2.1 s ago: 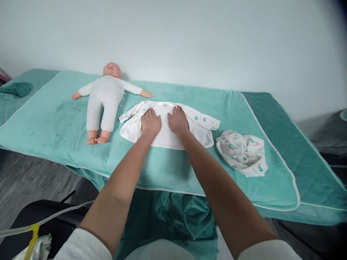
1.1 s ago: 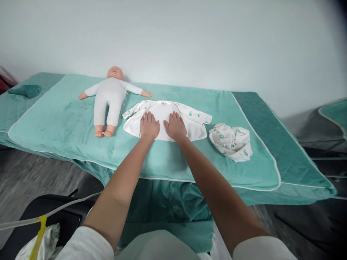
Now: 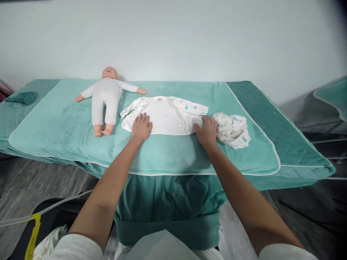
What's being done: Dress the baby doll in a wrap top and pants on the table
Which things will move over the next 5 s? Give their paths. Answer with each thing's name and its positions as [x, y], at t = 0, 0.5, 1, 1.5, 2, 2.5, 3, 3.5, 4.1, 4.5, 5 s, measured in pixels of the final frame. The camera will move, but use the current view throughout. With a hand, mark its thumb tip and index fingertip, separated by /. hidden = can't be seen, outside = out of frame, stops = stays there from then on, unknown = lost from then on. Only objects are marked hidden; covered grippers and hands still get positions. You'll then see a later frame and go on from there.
white printed wrap top: [164, 116] [163, 116] [163, 118] [163, 117] [162, 115] [158, 112] [158, 115] [157, 115] [156, 116] [157, 116] [155, 112]
left hand: [150, 123]/[149, 117] [151, 123]/[149, 116] [143, 121]/[144, 115] [141, 115]/[145, 108] [140, 108]/[140, 107] [134, 118]/[138, 115] [139, 128]/[142, 127] [138, 129]/[141, 126] [128, 125]/[127, 121] [127, 120]/[127, 119] [123, 121]/[122, 118]
right hand: [196, 125]/[199, 118] [200, 122]/[199, 118] [203, 110]/[205, 107] [194, 108]/[193, 103] [145, 102]/[147, 100] [138, 113]/[135, 106] [139, 110]/[139, 104] [142, 102]/[140, 102] [142, 108]/[144, 106] [146, 110]/[144, 106] [142, 107]/[139, 106]

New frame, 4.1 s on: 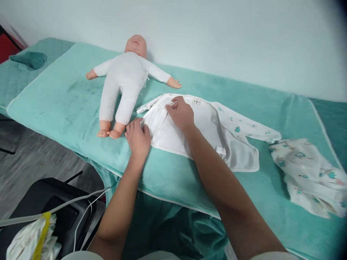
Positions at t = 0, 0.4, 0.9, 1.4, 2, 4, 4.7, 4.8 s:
baby doll: [126, 74] [126, 74] [126, 74] [126, 74] [126, 74] [212, 96] [210, 125] [211, 125]
white printed wrap top: [191, 131] [192, 131] [193, 129] [204, 133] [292, 157] stops
left hand: [144, 126]/[143, 120] [144, 119]/[144, 116] [139, 120]/[138, 117] [140, 123]/[141, 117] [140, 123]/[140, 117] [200, 87]/[179, 72] [196, 119]/[183, 110] [189, 119]/[180, 112]
right hand: [168, 106]/[171, 103] [172, 110]/[171, 103] [169, 106]/[164, 103] [213, 118]/[216, 108] [232, 112]/[229, 102] [239, 15]/[223, 39] [222, 83]/[233, 68] [214, 81]/[222, 72]

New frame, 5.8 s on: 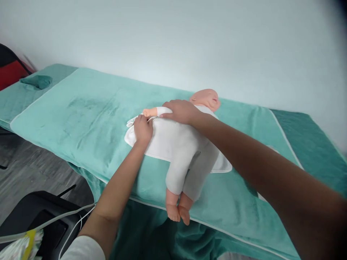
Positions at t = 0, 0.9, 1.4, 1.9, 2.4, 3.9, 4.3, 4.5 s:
baby doll: [194, 139] [195, 139] [195, 138] [193, 137] [197, 136] [179, 132] stops
white printed wrap top: [163, 139] [162, 138] [160, 138] [161, 138] [163, 137] [163, 130] [160, 130] [160, 129]
left hand: [149, 120]/[150, 121] [144, 117]/[144, 118] [145, 117]/[146, 118] [152, 118]/[153, 119] [148, 117]/[145, 112] [177, 111]/[178, 118] [135, 126]/[135, 114] [127, 121]/[130, 111]
right hand: [161, 115]/[163, 113] [163, 119]/[166, 117] [163, 119]/[167, 118] [155, 115]/[159, 113] [220, 128]/[219, 132] [193, 125]/[198, 124] stops

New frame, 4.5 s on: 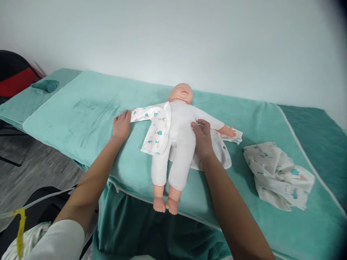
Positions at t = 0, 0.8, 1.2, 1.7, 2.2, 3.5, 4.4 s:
baby doll: [177, 130] [176, 131] [176, 131] [176, 131] [176, 131] [170, 127] [165, 123]
white printed wrap top: [159, 128] [158, 127] [159, 128] [165, 122] [167, 128] hidden [194, 141]
left hand: [127, 121]/[130, 111] [145, 149]/[152, 139] [151, 155]/[155, 140] [155, 154]/[160, 152] [154, 140]/[153, 132] [185, 118]/[184, 107] [203, 114]/[209, 111]
right hand: [192, 124]/[197, 122] [200, 120]/[203, 123] [156, 115]/[162, 109] [183, 106]/[183, 103] [195, 117]/[199, 126] unknown

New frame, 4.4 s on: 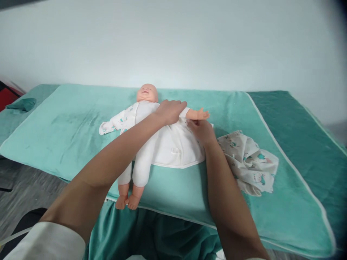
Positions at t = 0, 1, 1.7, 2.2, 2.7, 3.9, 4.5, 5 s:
baby doll: [142, 127] [137, 125] [143, 131] [143, 134] stops
white printed wrap top: [171, 141] [167, 136] [161, 135] [149, 124] [144, 128] [145, 132] stops
left hand: [175, 114]/[181, 111] [165, 115]/[167, 117] [173, 116]/[179, 115] [137, 107]/[146, 107] [147, 114]/[151, 108] [119, 161]/[119, 148] [124, 152]/[126, 156] [120, 156]/[122, 149]
right hand: [189, 121]/[192, 122] [211, 111]/[217, 123] [173, 144]/[173, 122] [149, 152]/[148, 138] [152, 149]/[141, 150] [159, 159]/[170, 154] [160, 161]/[169, 154] [165, 165]/[172, 156]

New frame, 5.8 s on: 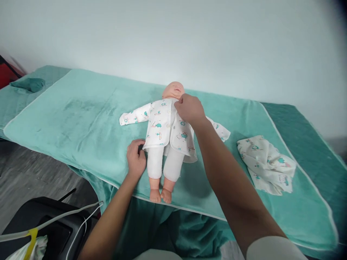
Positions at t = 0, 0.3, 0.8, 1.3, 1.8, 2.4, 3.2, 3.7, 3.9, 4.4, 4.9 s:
baby doll: [169, 129] [169, 129] [169, 129] [169, 129] [169, 129] [169, 129] [179, 116] stops
white printed wrap top: [171, 126] [171, 126] [171, 125] [170, 125] [171, 124] [171, 124] [182, 113] stops
white printed baby pants: [266, 164] [266, 164] [266, 164] [266, 164] [266, 164] [266, 164] [266, 164] [266, 164] [266, 164] [277, 164] [263, 170]
left hand: [140, 152]/[145, 144] [140, 152]/[146, 144] [139, 152]/[144, 144] [140, 151]/[145, 145] [140, 152]/[145, 145] [141, 144]/[146, 140] [168, 112]/[166, 105] [167, 113]/[164, 108] [162, 116]/[160, 112] [133, 110]/[133, 109] [147, 119]/[146, 114]
right hand: [178, 104]/[179, 105] [172, 99]/[173, 102] [174, 100]/[176, 100] [174, 103]/[175, 100] [168, 145]/[165, 139] [188, 141]/[187, 137] [199, 113]/[197, 117] [216, 114]/[211, 118] [223, 123]/[226, 122] [246, 147]/[243, 137] [232, 147]/[235, 145]

